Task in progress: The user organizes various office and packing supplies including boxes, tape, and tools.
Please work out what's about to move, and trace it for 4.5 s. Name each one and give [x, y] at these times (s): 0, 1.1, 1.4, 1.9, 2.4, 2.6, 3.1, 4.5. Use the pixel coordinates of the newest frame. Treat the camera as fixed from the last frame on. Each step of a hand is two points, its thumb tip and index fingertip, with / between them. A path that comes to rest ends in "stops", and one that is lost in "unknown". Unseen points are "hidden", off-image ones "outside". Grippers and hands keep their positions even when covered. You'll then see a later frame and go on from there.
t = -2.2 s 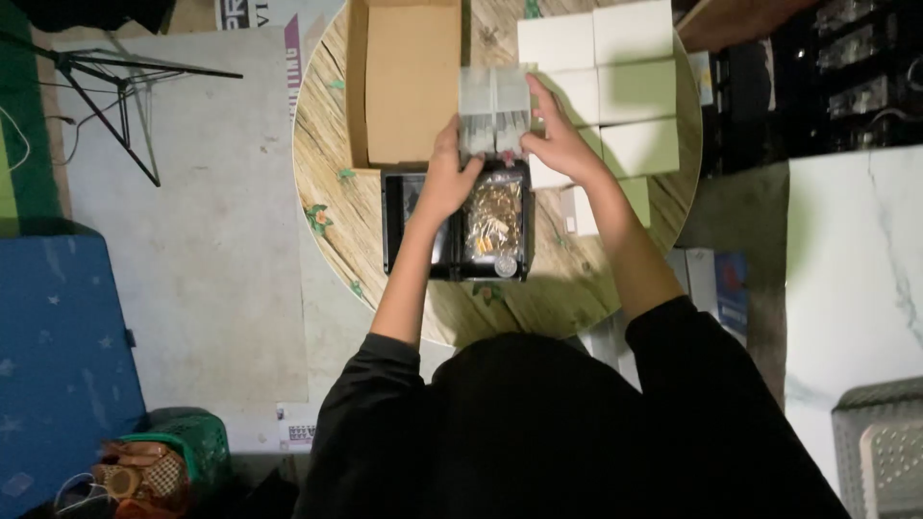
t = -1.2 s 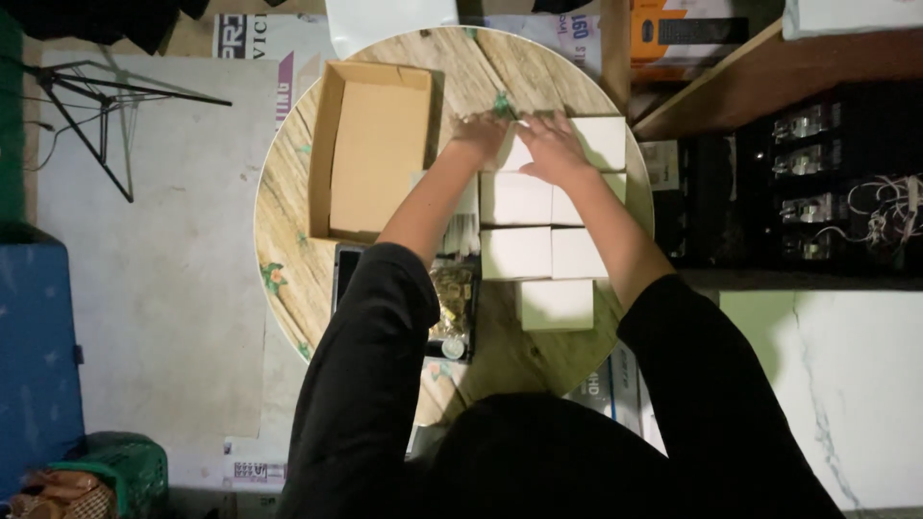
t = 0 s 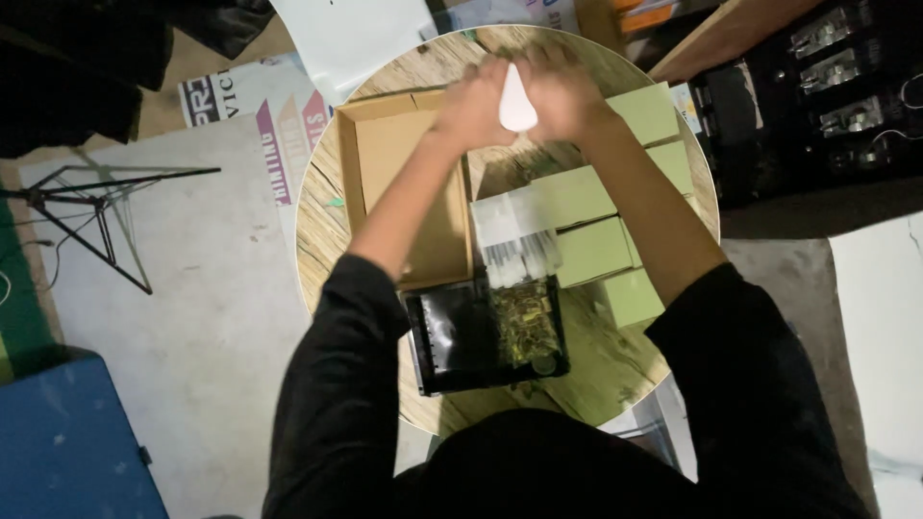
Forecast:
small white box: [516, 98] [368, 140] [386, 133] [366, 129] stops
small white box: [643, 115] [643, 115] [643, 115] [613, 133] [598, 124] [565, 111] [430, 145] [389, 175]
left hand: [504, 136]/[513, 77] [366, 177]/[346, 112] [398, 170]/[374, 94] [583, 156]/[598, 105] [581, 168]/[593, 81] [544, 148]/[545, 91] [417, 184]/[413, 106] [397, 216]/[362, 153]
right hand: [534, 122]/[522, 54] [386, 172]/[364, 113] [406, 149]/[391, 85] [611, 121]/[652, 65] [593, 133]/[610, 90] [577, 140]/[575, 81] [454, 174]/[433, 104] [412, 197]/[400, 153]

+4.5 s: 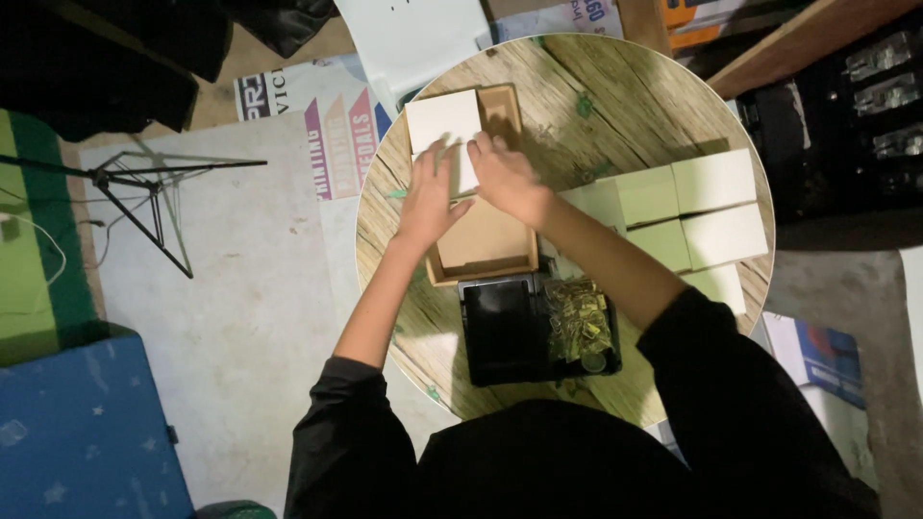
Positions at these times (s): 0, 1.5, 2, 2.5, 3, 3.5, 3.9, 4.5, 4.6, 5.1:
shallow brown cardboard tray: [479, 202] [479, 202] [479, 202] [479, 202] [479, 202] [479, 202] [479, 202] [467, 191] [467, 190] [451, 206]
small white box: [443, 117] [443, 117] [443, 117] [443, 117] [443, 117] [443, 117] [443, 117] [443, 117] [443, 117] [439, 141]
small white box: [459, 169] [443, 175] [443, 175] [443, 175] [443, 175] [443, 175] [443, 175] [443, 175] [443, 175] [431, 191]
small white box: [646, 196] [646, 191] [646, 116] [499, 182] [464, 231] [461, 226] [459, 227] [452, 228] [452, 228] [428, 239]
black plastic case with metal parts: [539, 330] [539, 330] [539, 330] [539, 330] [539, 330] [539, 330] [539, 330] [533, 338] [535, 343] [535, 351]
left hand: [471, 206]/[448, 143] [626, 223]/[634, 159] [626, 166]/[641, 80] [487, 224]/[492, 136] [455, 268]/[457, 207] [443, 256]/[454, 207] [446, 262]/[444, 220] [429, 270]/[411, 249] [431, 272]/[414, 249] [396, 271]/[385, 251]
right hand: [482, 190]/[475, 147] [668, 217]/[674, 157] [643, 163]/[686, 91] [511, 213]/[508, 126] [466, 257]/[465, 207] [455, 245]/[465, 199] [469, 256]/[479, 204] [486, 297]/[488, 278] [482, 306]/[484, 289] [488, 266]/[504, 243]

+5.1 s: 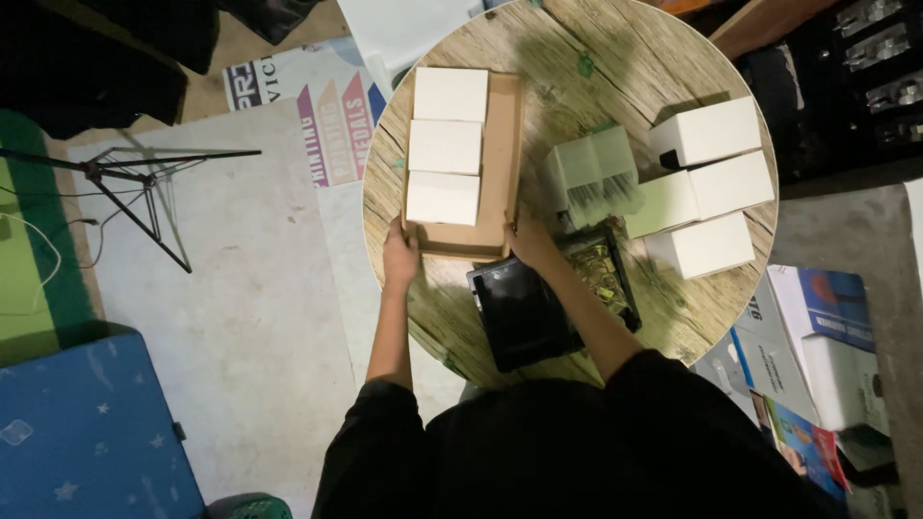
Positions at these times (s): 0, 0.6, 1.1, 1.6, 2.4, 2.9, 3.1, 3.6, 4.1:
shallow brown cardboard tray: [461, 167] [463, 167] [466, 152] [485, 159] [836, 343] outside outside outside outside
small white box: [450, 95] [447, 93] [449, 66] [469, 41] outside outside outside outside outside
small white box: [444, 147] [443, 145] [442, 123] [463, 125] outside outside outside outside outside
small white box: [443, 198] [439, 196] [437, 180] [460, 205] [841, 423] outside outside outside outside
left hand: [412, 232]/[399, 212] [406, 220]/[400, 205] [401, 206]/[395, 190] [408, 244]/[396, 220] [724, 416]/[715, 374] outside outside outside outside
right hand: [505, 222]/[519, 198] [505, 204]/[512, 197] [512, 192]/[519, 184] [558, 212]/[562, 184] [895, 447]/outside outside outside outside outside

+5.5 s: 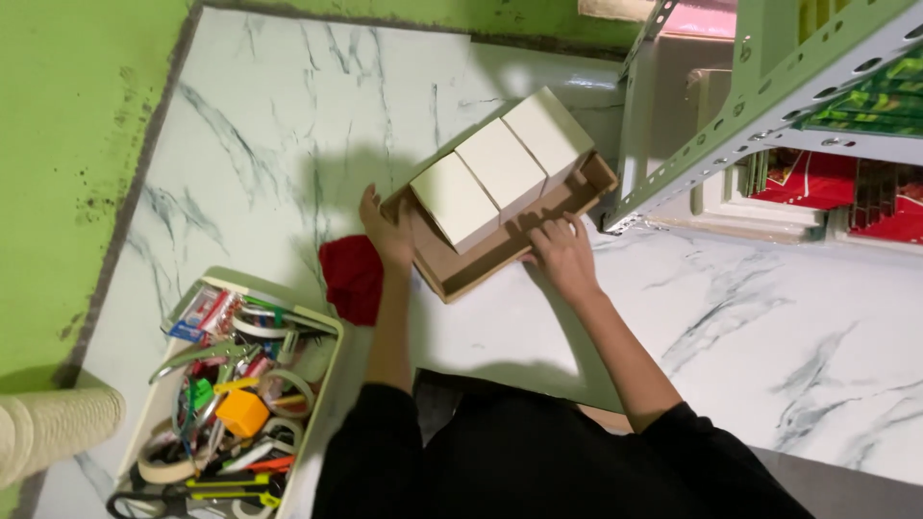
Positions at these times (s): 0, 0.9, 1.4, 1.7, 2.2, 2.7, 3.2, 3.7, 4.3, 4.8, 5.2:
shallow brown cardboard tray: [498, 206] [523, 105] [522, 85] stops
small white box: [548, 133] [596, 81] [596, 56] stops
small white box: [500, 166] [539, 75] [541, 54] stops
small white box: [454, 200] [485, 74] [487, 54] stops
left hand: [408, 203]/[377, 185] [419, 120]/[416, 101] [419, 97]/[415, 81] [426, 116]/[408, 96] [459, 229]/[456, 206] [409, 374]/[393, 351] outside outside outside outside outside
right hand: [520, 256]/[529, 235] [505, 155]/[511, 144] [506, 131]/[513, 124] [517, 150]/[516, 114] [496, 243]/[493, 205] [418, 364]/[389, 338] outside outside outside outside outside

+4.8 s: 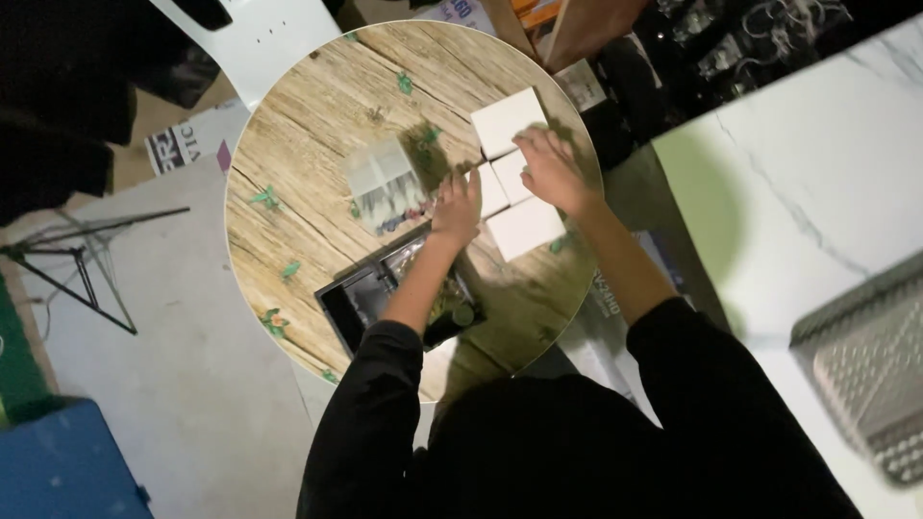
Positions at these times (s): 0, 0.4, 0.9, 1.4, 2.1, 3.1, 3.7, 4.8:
small white box: [509, 121] [503, 121] [499, 116] [547, 98] [739, 452] outside outside outside
small white box: [482, 192] [472, 184] [468, 177] [482, 154] [669, 412] outside outside outside
left hand: [477, 222]/[470, 165] [475, 218]/[455, 159] [470, 216]/[445, 157] [481, 197]/[449, 134] [610, 400]/[670, 357] outside outside outside
right hand: [523, 174]/[515, 136] [504, 152]/[479, 105] [504, 151]/[475, 95] [538, 132]/[551, 58] [687, 448]/[781, 433] outside outside outside

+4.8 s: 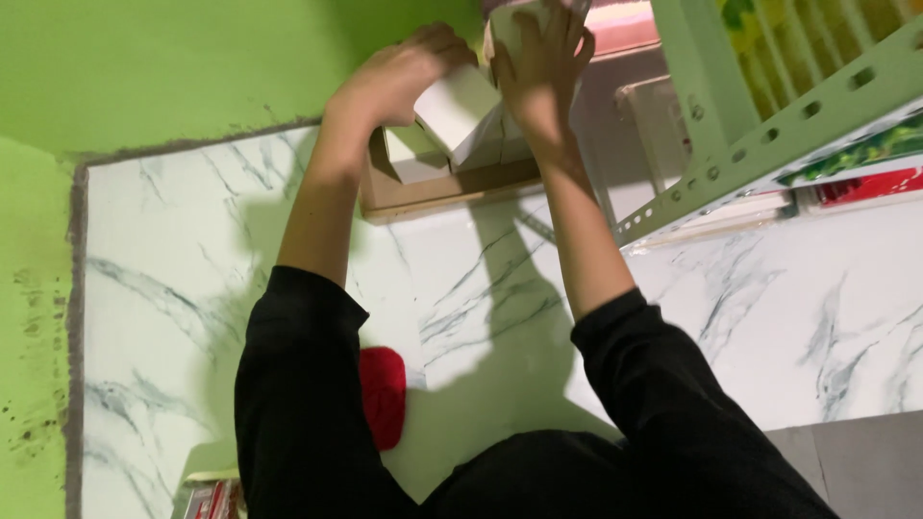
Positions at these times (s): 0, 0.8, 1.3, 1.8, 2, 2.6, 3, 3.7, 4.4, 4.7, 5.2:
small white box: [529, 36] [536, 44] [538, 46] [538, 45] [538, 47] [541, 48] [542, 47] [539, 83] hidden hidden hidden
small white box: [453, 105] [464, 76] [472, 64] [468, 56] [469, 57] [471, 63] [473, 63] [472, 94] hidden hidden hidden
left hand: [411, 100]/[468, 55] [471, 141]/[416, 44] [465, 125]/[432, 42] [460, 116]/[428, 38] [459, 114]/[430, 37] [460, 124]/[440, 59] [462, 124]/[444, 64] [448, 358]/[413, 324] outside outside outside
right hand: [499, 46]/[525, 7] [514, 124]/[540, 52] [532, 115]/[548, 48] [530, 110]/[546, 44] [530, 113]/[547, 45] [532, 114]/[549, 50] [529, 118]/[551, 51] [474, 361]/[448, 312] outside outside outside

